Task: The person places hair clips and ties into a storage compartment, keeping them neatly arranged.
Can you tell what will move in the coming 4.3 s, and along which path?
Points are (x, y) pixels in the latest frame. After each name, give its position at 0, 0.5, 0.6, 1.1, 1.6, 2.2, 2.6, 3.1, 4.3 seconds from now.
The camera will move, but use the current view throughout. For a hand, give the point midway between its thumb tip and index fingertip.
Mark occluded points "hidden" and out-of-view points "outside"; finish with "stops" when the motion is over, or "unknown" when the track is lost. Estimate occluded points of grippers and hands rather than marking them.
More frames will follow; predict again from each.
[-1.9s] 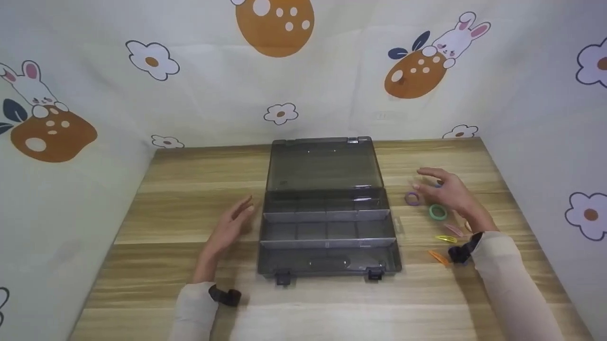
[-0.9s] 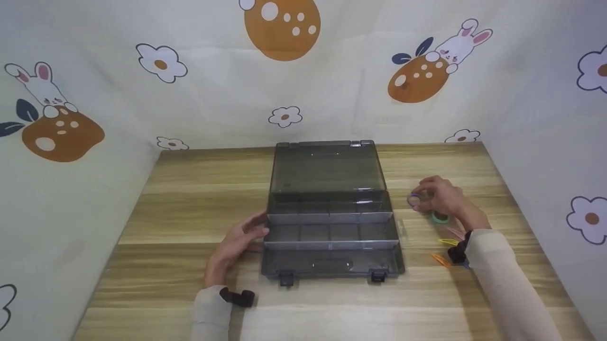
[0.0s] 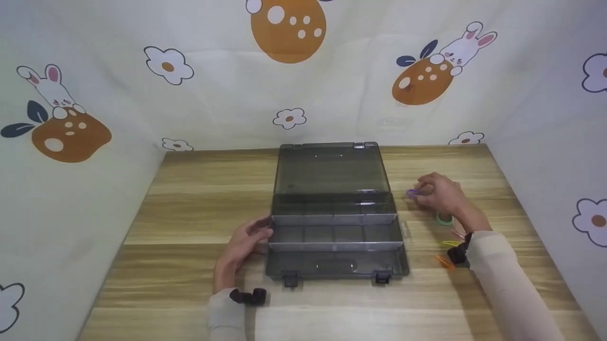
purple hair tie: (414, 193) (396, 174) (392, 170) (357, 167) (322, 177) (295, 191) (287, 201) (283, 206) (286, 210)
right hand: (413, 197) (391, 178) (386, 176) (353, 173) (319, 183) (292, 195) (284, 205) (281, 210) (332, 188)

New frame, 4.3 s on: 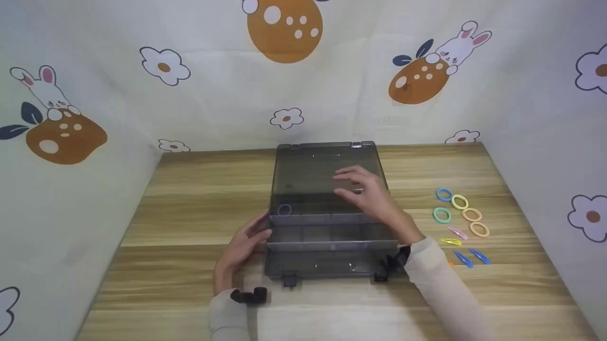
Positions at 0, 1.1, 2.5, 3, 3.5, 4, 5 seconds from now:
blue hair tie: (444, 195) (444, 195) (445, 195) (440, 191) (437, 184) (404, 172) (325, 183)
right hand: (330, 188) (416, 189) (439, 197) (437, 197) (435, 190) (402, 177) (323, 187)

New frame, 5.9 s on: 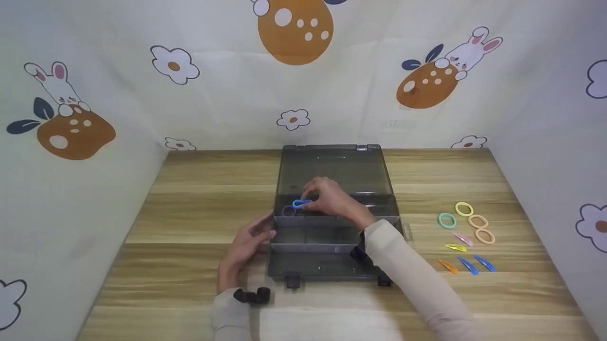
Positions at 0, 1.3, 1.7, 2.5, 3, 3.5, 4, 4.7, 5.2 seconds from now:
right hand: (298, 207) (298, 211) (301, 203) (336, 197) (384, 195) (424, 195) (455, 198) (455, 213) (457, 213)

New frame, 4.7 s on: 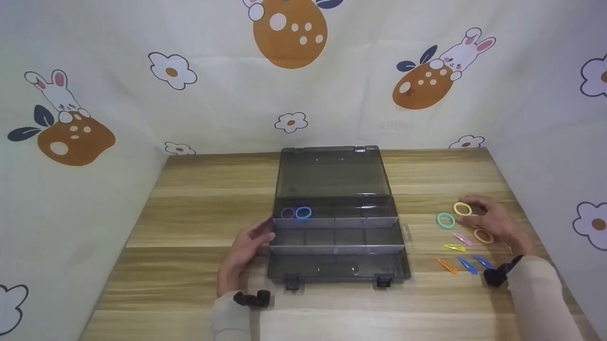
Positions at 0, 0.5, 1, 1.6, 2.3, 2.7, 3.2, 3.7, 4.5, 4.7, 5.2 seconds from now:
yellow hair tie: (462, 208) (463, 209) (459, 203) (444, 194) (414, 177) (390, 170) (357, 170) (326, 187) (323, 209) stops
right hand: (454, 212) (456, 212) (452, 210) (439, 200) (410, 181) (387, 174) (353, 175) (322, 192) (318, 214) stops

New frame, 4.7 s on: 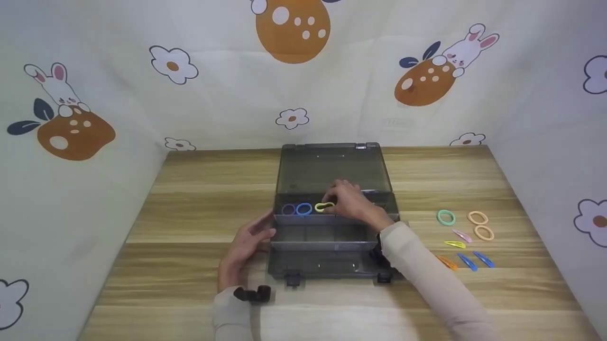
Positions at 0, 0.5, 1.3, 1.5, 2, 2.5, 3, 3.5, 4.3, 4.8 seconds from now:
right hand: (320, 212) (319, 212) (334, 197) (343, 199) (372, 198) (413, 196) (438, 200) (441, 211) (442, 222) (439, 218)

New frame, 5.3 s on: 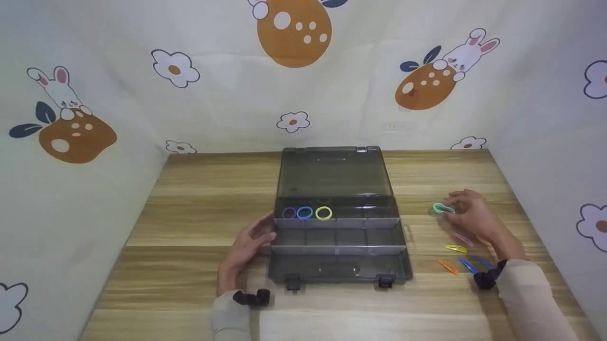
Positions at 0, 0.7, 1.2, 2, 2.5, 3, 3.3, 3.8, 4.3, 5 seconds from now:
green hair tie: (443, 208) (424, 201) (402, 195) (358, 193) (340, 197) (341, 205) (342, 210) stops
right hand: (441, 214) (422, 205) (399, 200) (354, 197) (337, 203) (340, 210) (340, 215) (340, 215) (337, 215) (350, 200)

